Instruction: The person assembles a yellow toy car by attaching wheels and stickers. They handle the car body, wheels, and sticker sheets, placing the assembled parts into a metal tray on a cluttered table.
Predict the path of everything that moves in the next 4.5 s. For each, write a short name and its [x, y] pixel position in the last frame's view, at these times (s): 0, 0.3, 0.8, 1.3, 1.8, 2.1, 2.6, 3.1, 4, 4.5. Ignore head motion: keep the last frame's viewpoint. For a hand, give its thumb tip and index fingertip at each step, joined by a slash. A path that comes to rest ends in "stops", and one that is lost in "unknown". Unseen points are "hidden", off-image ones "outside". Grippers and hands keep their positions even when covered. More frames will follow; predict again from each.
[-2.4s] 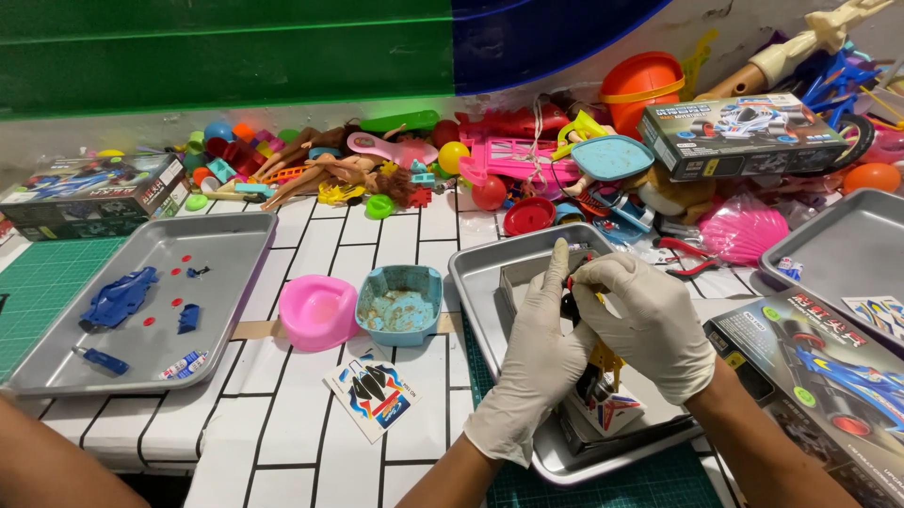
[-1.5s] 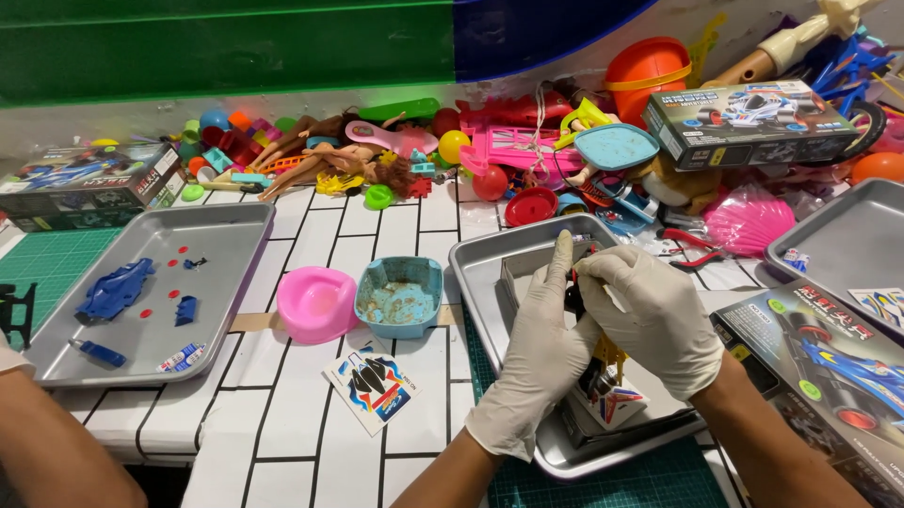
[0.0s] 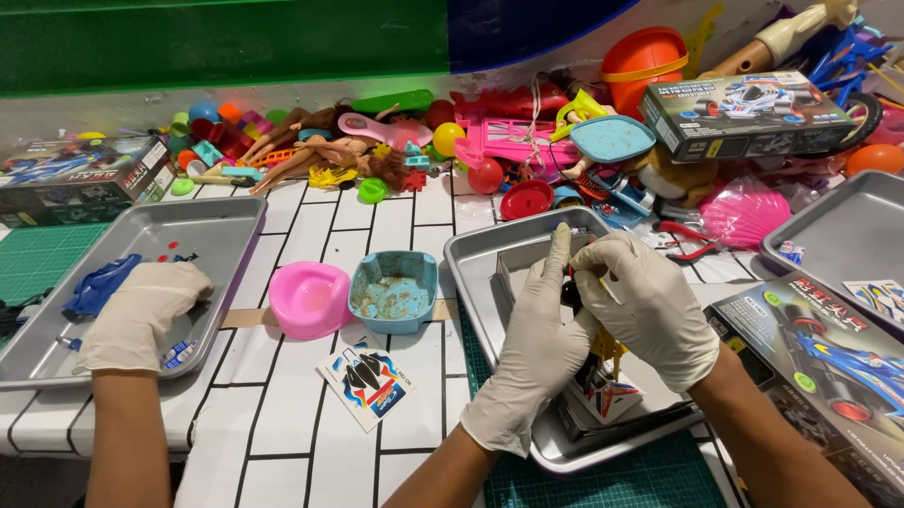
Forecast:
yellow toy car: [602, 334] [604, 335] [601, 334] [604, 334] [603, 331] [570, 291] [562, 281] [583, 319] [607, 329] outside
open gray cardboard box: [597, 343] [597, 343] [597, 343] [597, 343] [597, 343] [597, 343] [597, 343] [602, 337] [621, 309] [674, 458]
left hand: [597, 298]/[558, 225] [597, 293]/[559, 222] [594, 290]/[558, 226] [594, 287]/[563, 224] [597, 287]/[564, 216] [561, 266]/[516, 224] [557, 255]/[536, 236] [533, 283]/[511, 279] [551, 276]/[534, 283] [560, 378]/[570, 362]
right hand: [582, 270]/[582, 261] [583, 273]/[583, 260] [579, 264]/[575, 258] [579, 269]/[577, 261] [574, 265]/[577, 257] [606, 235]/[610, 209] [567, 281]/[568, 251] [579, 323]/[600, 301] [690, 313]/[685, 289] outside/[809, 487]

